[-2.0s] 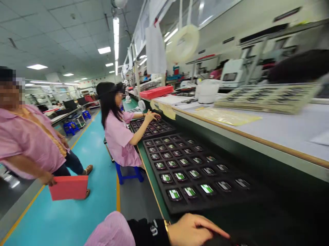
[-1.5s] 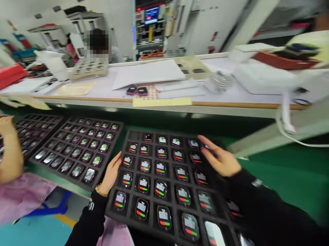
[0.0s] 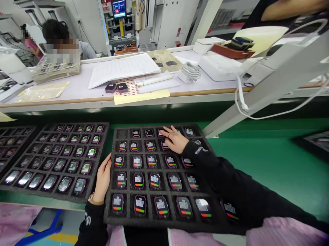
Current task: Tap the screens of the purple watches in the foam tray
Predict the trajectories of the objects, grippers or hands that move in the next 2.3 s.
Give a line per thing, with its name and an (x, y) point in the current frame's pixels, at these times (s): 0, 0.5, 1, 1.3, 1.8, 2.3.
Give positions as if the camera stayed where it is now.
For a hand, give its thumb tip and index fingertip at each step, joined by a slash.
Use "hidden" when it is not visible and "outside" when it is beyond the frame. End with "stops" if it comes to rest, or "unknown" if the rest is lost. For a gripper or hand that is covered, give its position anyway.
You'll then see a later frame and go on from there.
right hand: (165, 139)/(157, 133) (169, 135)/(165, 123) (181, 134)/(174, 130) (185, 133)/(178, 129) (196, 131)/(186, 130) (200, 130)/(195, 131)

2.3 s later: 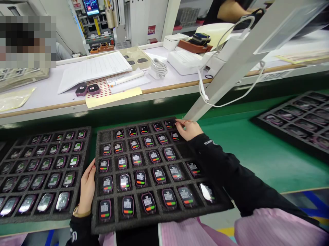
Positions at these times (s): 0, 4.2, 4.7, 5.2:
black foam tray of purple watches: (149, 167) (150, 135) (139, 145) (137, 156)
right hand: (177, 124)/(174, 124) (214, 173)/(208, 159) (215, 176)/(208, 162) (214, 179)/(208, 167)

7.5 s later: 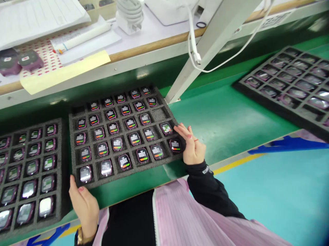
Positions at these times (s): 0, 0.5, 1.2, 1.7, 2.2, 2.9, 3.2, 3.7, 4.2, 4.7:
left hand: (82, 186)/(70, 177) (82, 186)/(70, 176) (78, 185)/(69, 175) (78, 187)/(70, 177) (79, 187)/(71, 176) (78, 189)/(72, 177) (72, 187)/(74, 173) (78, 183)/(73, 170) (85, 186)/(69, 173) (83, 183)/(71, 170)
right hand: (190, 135)/(175, 126) (179, 146)/(186, 123) (161, 147)/(154, 134) (144, 154)/(135, 141) (135, 158)/(125, 147) (113, 169)/(103, 153) (103, 168)/(93, 150) (101, 171)/(91, 154) (89, 176)/(74, 159) (116, 173)/(105, 163)

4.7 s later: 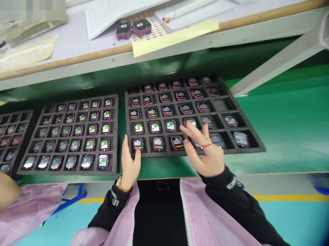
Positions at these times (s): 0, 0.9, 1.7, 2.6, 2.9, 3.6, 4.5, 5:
left hand: (137, 148)/(126, 135) (135, 143)/(125, 132) (160, 160)/(163, 148) (162, 159)/(160, 146) (162, 159)/(160, 146) (162, 159)/(158, 146) (155, 159)/(152, 146) (131, 138)/(126, 130)
right hand: (186, 142)/(186, 124) (198, 157)/(192, 143) (226, 153)/(224, 139) (243, 153)/(245, 137) (241, 153)/(238, 139) (224, 134)/(221, 118) (247, 127)/(243, 114) (241, 124)/(241, 111)

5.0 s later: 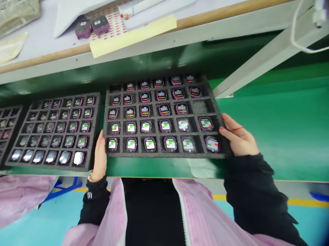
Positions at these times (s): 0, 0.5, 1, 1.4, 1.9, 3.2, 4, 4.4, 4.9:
black foam tray of purple watches: (156, 114) (157, 122) (158, 132) (158, 132) (159, 133) (157, 135) (156, 135) (158, 135) (158, 135)
left hand: (103, 138)/(103, 130) (105, 149)/(103, 139) (104, 146)/(103, 137) (104, 138)/(104, 132) (108, 141)/(106, 132) (106, 143)/(104, 133) (104, 143)/(106, 136) (105, 138)/(107, 132) (103, 138)/(107, 132)
right hand: (215, 128)/(219, 114) (220, 141)/(225, 125) unknown

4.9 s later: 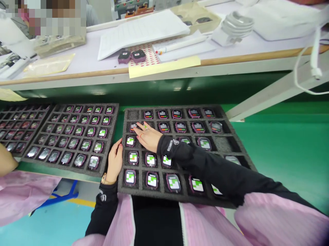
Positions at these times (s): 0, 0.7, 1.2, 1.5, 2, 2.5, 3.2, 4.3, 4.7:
right hand: (138, 136)/(133, 129) (151, 122)/(148, 117) (138, 137)/(132, 130) (155, 137)/(148, 130) (172, 137)/(165, 129) (187, 138)/(180, 130) (191, 149)/(178, 138) (224, 134)/(214, 126) (228, 121)/(217, 115)

